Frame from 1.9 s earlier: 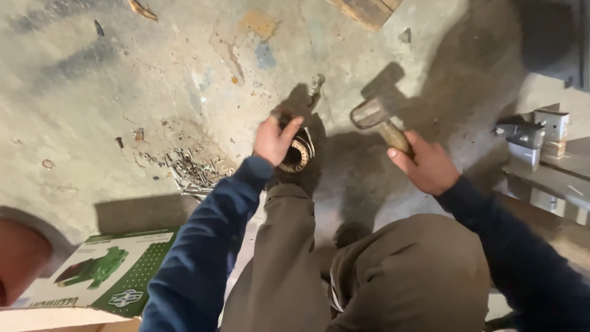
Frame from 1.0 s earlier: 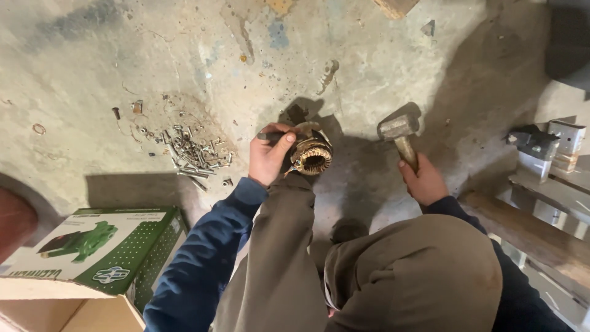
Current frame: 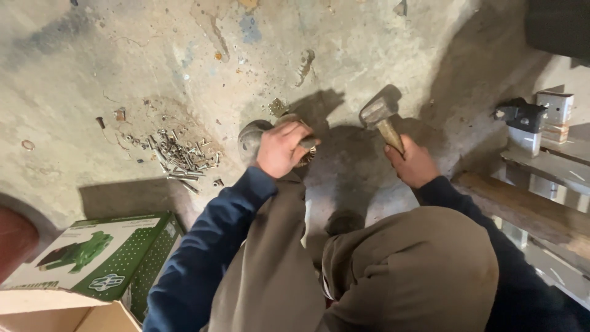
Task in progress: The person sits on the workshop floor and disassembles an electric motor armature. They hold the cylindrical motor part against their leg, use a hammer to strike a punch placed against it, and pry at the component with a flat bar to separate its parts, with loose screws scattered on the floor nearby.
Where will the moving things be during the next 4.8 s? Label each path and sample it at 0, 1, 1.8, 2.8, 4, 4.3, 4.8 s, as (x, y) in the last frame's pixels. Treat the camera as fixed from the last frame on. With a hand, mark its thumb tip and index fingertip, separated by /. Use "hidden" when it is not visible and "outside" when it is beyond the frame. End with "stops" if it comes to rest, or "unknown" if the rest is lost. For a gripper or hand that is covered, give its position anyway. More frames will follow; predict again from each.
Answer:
wooden-handled club hammer: (387, 130) (402, 101) (334, 108) (363, 84) (363, 84) (370, 76) (345, 126)
cylindrical motor part with copper windings: (301, 145) (301, 145) (301, 145) (294, 149) (276, 151) (287, 160) (287, 160)
dark steel chisel punch: (308, 142) (247, 142) (208, 140) (215, 165) (274, 145) (285, 147) (288, 144)
left hand: (315, 139)/(308, 131) (254, 146)/(254, 142) (208, 138)/(211, 134) (216, 164)/(226, 160) (275, 144)/(271, 137) (288, 149)/(284, 139) (292, 146)/(284, 137)
right hand: (387, 148)/(394, 148) (395, 122)/(404, 110) (346, 115)/(360, 105) (307, 169)/(292, 126) (326, 126)/(327, 92) (371, 97)/(387, 70) (361, 151)/(366, 123)

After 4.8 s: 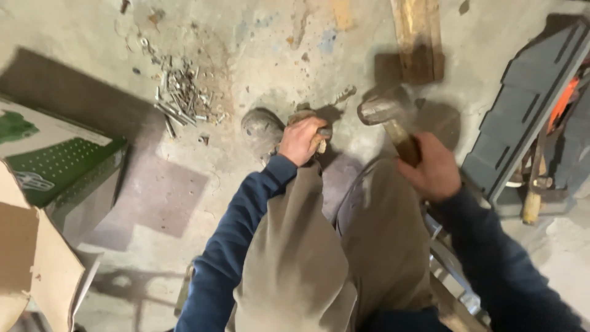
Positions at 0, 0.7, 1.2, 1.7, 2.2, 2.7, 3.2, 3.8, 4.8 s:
wooden-handled club hammer: (396, 132) (410, 154) (447, 138) (493, 157) (464, 132) (384, 164) (395, 113) (400, 127) (400, 127)
cylindrical motor part with copper windings: (313, 134) (313, 134) (313, 134) (313, 134) (313, 134) (313, 134) (313, 134) (325, 150) (313, 143)
dark steel chisel punch: (323, 132) (323, 129) (327, 133) (331, 131) (316, 133) (262, 122) (265, 116) (263, 126) (286, 151)
left hand: (325, 134)/(322, 124) (325, 136)/(323, 125) (329, 138)/(324, 128) (332, 136)/(327, 126) (316, 140)/(315, 128) (270, 123)/(262, 119) (258, 102)/(258, 97) (273, 129)/(269, 120) (296, 159)/(290, 142)
right hand: (396, 159)/(408, 138) (385, 181)/(398, 165) (412, 164)/(406, 157) (392, 170)/(396, 163) (447, 159)/(440, 156) (386, 160)/(374, 166) (394, 127)/(406, 123) (335, 177)/(319, 130) (317, 155)/(324, 127)

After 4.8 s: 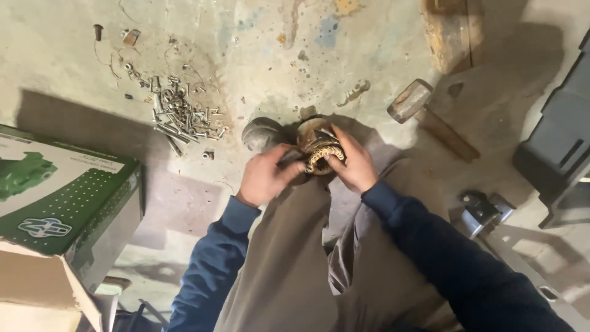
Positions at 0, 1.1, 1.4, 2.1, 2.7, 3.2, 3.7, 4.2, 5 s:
cylindrical motor part with copper windings: (321, 148) (323, 141) (334, 158) (325, 144) (325, 142) (325, 143) (321, 138) (328, 142) (297, 127)
dark steel chisel punch: (291, 159) (328, 156) (322, 149) (254, 135) (267, 143) (267, 142) (267, 138) (284, 101) (241, 78)
left hand: (303, 168)/(296, 147) (343, 148)/(339, 144) (338, 141)/(340, 141) (268, 129)/(266, 140) (275, 137)/(274, 146) (276, 136)/(277, 143) (274, 133)/(273, 143) (309, 115)/(287, 119) (262, 62)/(258, 53)
right hand: (328, 156)/(335, 123) (331, 162)/(335, 149) (347, 172)/(347, 139) (340, 163)/(342, 121) (353, 153)/(338, 120) (346, 155)/(339, 118) (330, 151)/(338, 120) (335, 149)/(340, 116) (319, 152)/(319, 110)

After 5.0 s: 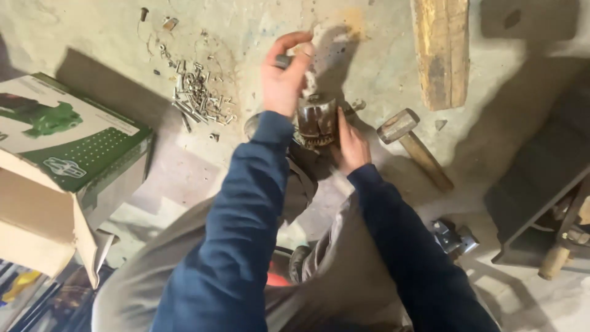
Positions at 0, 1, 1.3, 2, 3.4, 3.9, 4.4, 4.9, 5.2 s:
wooden-handled club hammer: (412, 145) (436, 147) (436, 145) (428, 158) (445, 228) (419, 221) (418, 212) (419, 211) (397, 192)
dark steel chisel punch: (285, 64) (342, 118) (349, 123) (347, 132) (371, 138) (382, 163) (298, 112) (318, 124) (334, 129)
left hand: (307, 53)/(304, 45) (369, 109)/(371, 98) (374, 112)/(379, 110) (358, 118)/(364, 116) (380, 132)/(383, 132) (388, 151)/(390, 152) (316, 103)/(319, 101) (338, 112)/(337, 114) (349, 119)/(349, 121)
right hand: (333, 147)/(342, 108) (434, 143)/(440, 135) (428, 140)/(438, 130) (415, 178)/(419, 171) (423, 244)/(429, 239) (407, 239)/(411, 232) (410, 223)/(411, 226) (409, 223)/(410, 224) (395, 211)/(389, 209)

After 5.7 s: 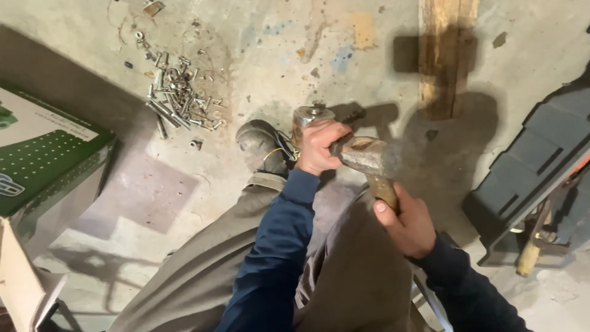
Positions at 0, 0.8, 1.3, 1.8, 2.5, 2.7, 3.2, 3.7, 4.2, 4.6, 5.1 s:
wooden-handled club hammer: (380, 182) (395, 174) (390, 219) (376, 209) (375, 170) (380, 164) (404, 163) stops
cylindrical motor part with copper windings: (311, 127) (311, 127) (311, 127) (311, 127) (321, 146) (322, 145) (335, 127) (321, 104) (323, 104) (340, 96) (379, 105)
dark steel chisel punch: (334, 148) (340, 141) (273, 64) (292, 165) (300, 136) (301, 133) (302, 129) (256, 85) (318, 78) (320, 79) (339, 75)
left hand: (352, 143)/(347, 132) (345, 128)/(346, 116) (293, 53)/(300, 45) (311, 176)/(315, 167) (314, 177)/(317, 118) (316, 175)/(315, 120) (319, 154)/(320, 90) (277, 81)/(280, 67) (332, 73)/(332, 65) (327, 69)/(328, 61) (352, 76)/(345, 56)
right hand: (375, 203)/(383, 198) (431, 201)/(424, 200) (388, 228)/(385, 239) (378, 214)/(365, 224) (376, 175)/(369, 184) (372, 179)/(385, 169) (325, 159)/(344, 122) (319, 128)/(333, 109) (314, 125)/(328, 127) (318, 124)/(328, 125) (316, 128)/(333, 109)

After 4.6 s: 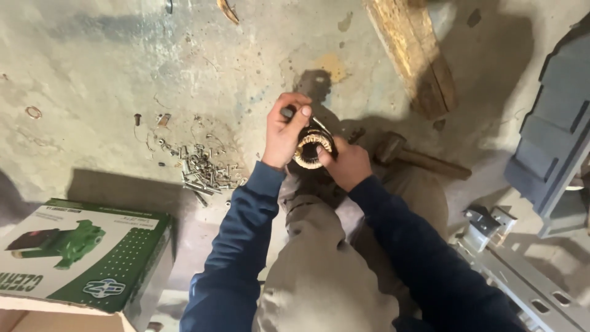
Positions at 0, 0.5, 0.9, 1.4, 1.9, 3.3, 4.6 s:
wooden-handled club hammer: (415, 157) (415, 157) (416, 149) (407, 130) (431, 148) (515, 169) (385, 161)
cylindrical motor part with copper windings: (313, 146) (337, 154) (329, 163) stops
dark steel chisel punch: (302, 117) (318, 109) (332, 121) (344, 138) (342, 138) (321, 127) (301, 133)
left hand: (306, 107)/(305, 100) (329, 106)/(318, 92) (339, 126)/(329, 113) (347, 147)/(340, 131) (343, 148)/(336, 134) (326, 142)/(317, 120) (312, 129)/(306, 121)
right hand: (318, 148)/(328, 144) (317, 152)/(329, 129) (392, 143)/(401, 123) (408, 147)/(420, 130) (407, 189)/(415, 173) (462, 204)/(438, 193) (392, 198)/(391, 202)

